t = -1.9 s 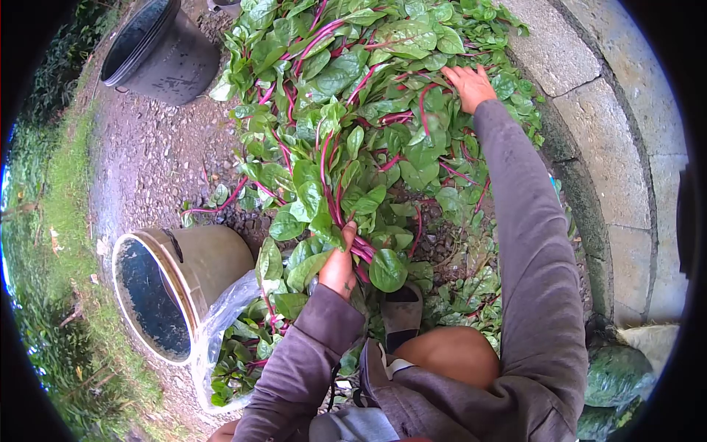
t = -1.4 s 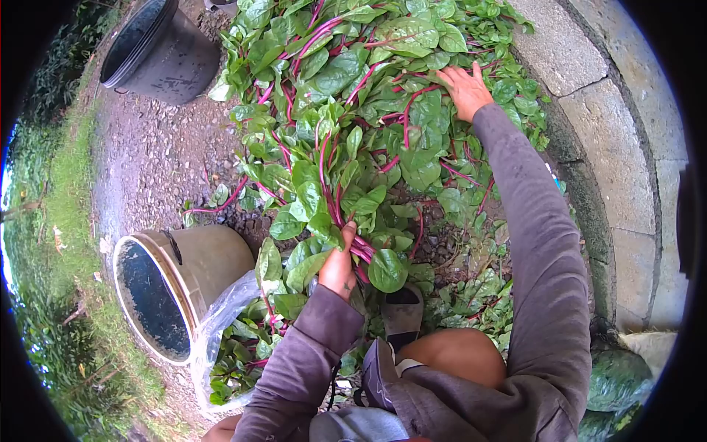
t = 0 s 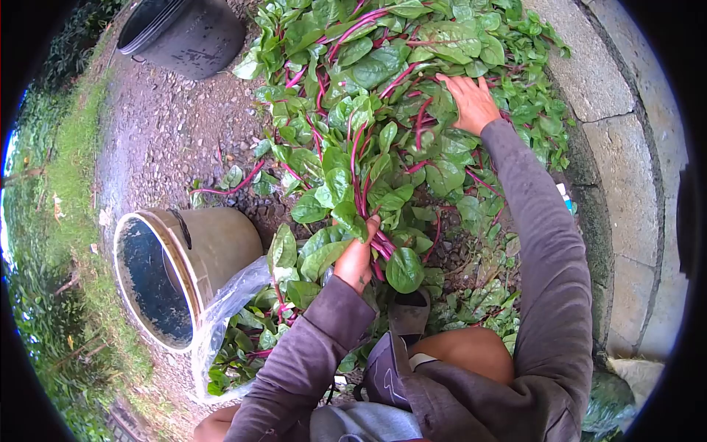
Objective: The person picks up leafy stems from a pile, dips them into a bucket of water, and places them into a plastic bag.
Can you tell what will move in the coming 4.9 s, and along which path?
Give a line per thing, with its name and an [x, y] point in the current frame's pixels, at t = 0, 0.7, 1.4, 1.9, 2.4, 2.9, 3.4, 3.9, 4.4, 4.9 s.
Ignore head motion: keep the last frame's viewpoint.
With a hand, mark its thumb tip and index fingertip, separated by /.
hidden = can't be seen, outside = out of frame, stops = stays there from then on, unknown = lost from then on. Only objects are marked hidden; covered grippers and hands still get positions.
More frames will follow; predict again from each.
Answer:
bunch of leafy red-stemmed greens: [358, 190] [352, 192] [408, 218] [408, 219] [413, 224] [413, 223] [404, 223] [398, 223] [405, 231] [399, 225]
long red stem with few leaves: hidden hidden hidden hidden hidden hidden [516, 262] [451, 202] [504, 187] [600, 275]
left hand: [372, 214]/[376, 207] [373, 214]/[380, 207] [411, 255]/[410, 240] [409, 254]/[408, 244] [417, 258]/[412, 243] [419, 256]/[412, 250] [414, 257]/[404, 244] [415, 256]/[412, 246] [412, 255]/[412, 255] [407, 254]/[405, 247]
right hand: [452, 115]/[440, 78] [503, 116]/[503, 86] [516, 284]/[524, 281] [543, 305]/[547, 300] [517, 260]/[516, 258] [416, 288]/[423, 274] [498, 281]/[503, 279] [429, 259]/[438, 243] [510, 238]/[506, 229] [573, 312]/[574, 307]

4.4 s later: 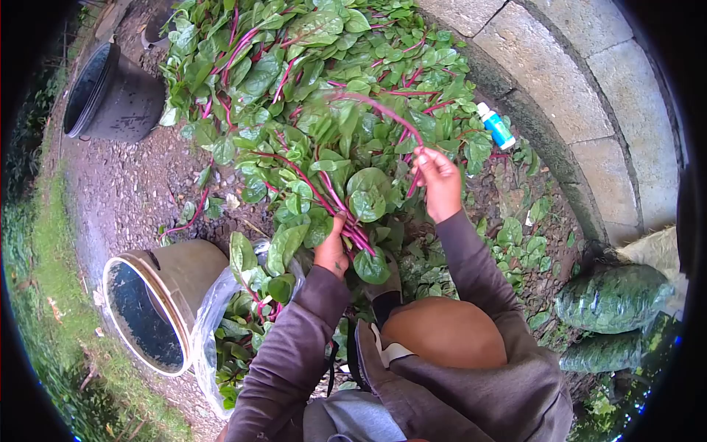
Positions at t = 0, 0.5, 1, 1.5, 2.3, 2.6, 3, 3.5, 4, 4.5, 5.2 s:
long red stem with few leaves: [392, 116] [559, 168] hidden hidden hidden hidden hidden hidden hidden hidden hidden
right hand: [420, 158]/[414, 152] [548, 215]/[548, 211] [427, 162]/[431, 163] [482, 187]/[486, 173] [449, 190]/[452, 187] [378, 190]/[381, 184] [358, 231]/[356, 220] [365, 240]/[353, 234] [401, 245]/[393, 240] [451, 173]/[461, 174] [344, 208]/[341, 202]

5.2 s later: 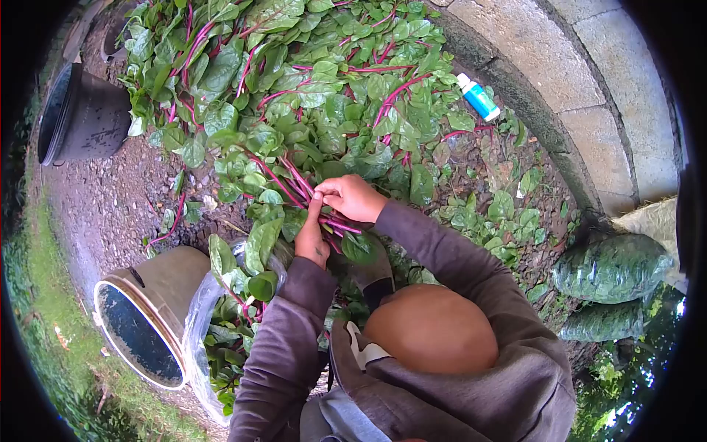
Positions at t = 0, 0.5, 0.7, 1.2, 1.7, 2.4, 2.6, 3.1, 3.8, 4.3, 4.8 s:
bunch of leafy red-stemmed greens: [296, 182] [296, 181] [297, 181] [299, 184] [299, 183] [303, 185] [304, 185] [309, 181] [314, 162] [346, 126] hidden
small handful of leafy red stems: [398, 91] [402, 95] [416, 102] [447, 98] [414, 104] [416, 109] [436, 98] [341, 141] hidden hidden hidden
left hand: [316, 193]/[326, 193] [319, 196]/[322, 197] [321, 197]/[322, 198] [321, 198]/[318, 195] [322, 198]/[318, 195] [328, 199]/[314, 195] [329, 198]/[315, 193] [338, 199]/[324, 196] [324, 189]/[341, 183] [311, 406]/[286, 388] [239, 438]/[219, 436]
right hand: [320, 199]/[317, 192] [383, 107]/[393, 103] [403, 113]/[417, 104] [451, 123]/[470, 94] [397, 139]/[424, 109] [402, 141]/[416, 125] [429, 133]/[435, 127] [358, 197]/[351, 180] [339, 205]/[350, 152] [377, 157]/[375, 135] unknown

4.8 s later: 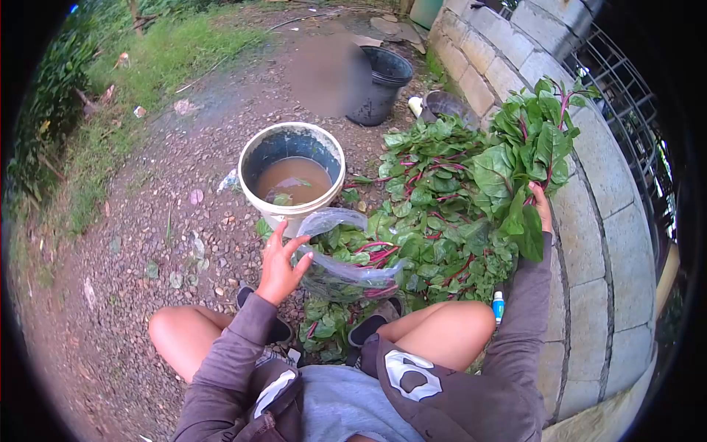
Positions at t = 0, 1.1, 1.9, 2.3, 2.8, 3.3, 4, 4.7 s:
bunch of leafy red-stemmed greens: [528, 155] [383, 147] [365, 174] [322, 198] [311, 181] [286, 158] [291, 166] [290, 135]
clear plastic bag of greens: [348, 256] [348, 256] [348, 256] [348, 256] [348, 256] [315, 254] [311, 255] [333, 263]
left hand: [309, 256]/[306, 238] [323, 192]/[345, 193] [343, 218]/[346, 214] [333, 224]/[333, 223] [328, 218]/[324, 210] [312, 234]/[309, 231] [305, 242]/[298, 221] [300, 249]/[287, 224]
right hand: [529, 183]/[524, 181] [417, 198]/[413, 204] [383, 206]/[401, 179] [341, 250]/[347, 198] [337, 215]/[345, 199] [297, 165]/[294, 163] [310, 163]/[293, 151] [336, 127]/[315, 109]

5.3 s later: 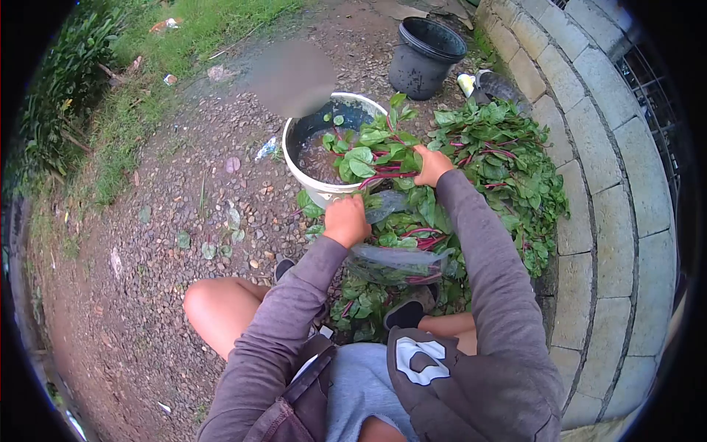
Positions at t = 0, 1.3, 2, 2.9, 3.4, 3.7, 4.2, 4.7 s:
bunch of leafy red-stemmed greens: [378, 152] [432, 254] [430, 252] [430, 252] [427, 256] [426, 255] [413, 246] [399, 238]
clear plastic bag of greens: [392, 243] [373, 242] [364, 232] [360, 233] [357, 238] [358, 240] [373, 242] [378, 230]
left hand: [362, 220]/[357, 201] [361, 203]/[362, 207] [357, 209]/[354, 194] [432, 287]/[454, 253] [426, 294]/[441, 274] [422, 291]/[437, 271] [429, 277]/[439, 255] [424, 269]/[434, 260]
right hand: [417, 180]/[415, 148] [417, 279]/[405, 272] [401, 273]/[389, 266] [443, 260]/[438, 248] [435, 259]/[441, 258] [446, 252]/[450, 252] [467, 246]/[467, 251] [467, 232]/[467, 237]

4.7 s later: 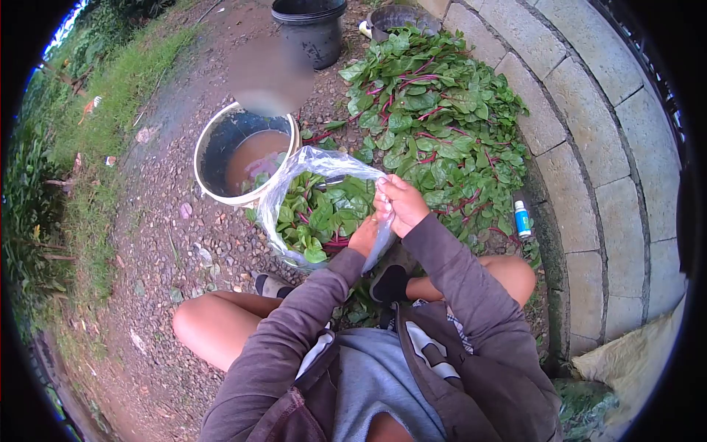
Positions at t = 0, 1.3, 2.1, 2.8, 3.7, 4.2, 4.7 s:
clear plastic bag of greens: [326, 210] [336, 212] [329, 219] [365, 221] [311, 211] [323, 217] [370, 247]
left hand: [376, 232]/[385, 219] [275, 214]/[275, 210] [285, 202]/[291, 194] [286, 233]/[289, 224] [220, 229]/[221, 233] [225, 230]/[236, 243] [302, 242]/[290, 208]
right hand: [377, 182]/[381, 187] [329, 252]/[304, 237] [336, 254]/[311, 231] [414, 219]/[430, 191] [372, 191]/[368, 177] [344, 216]/[350, 212] [554, 216]/[555, 197]

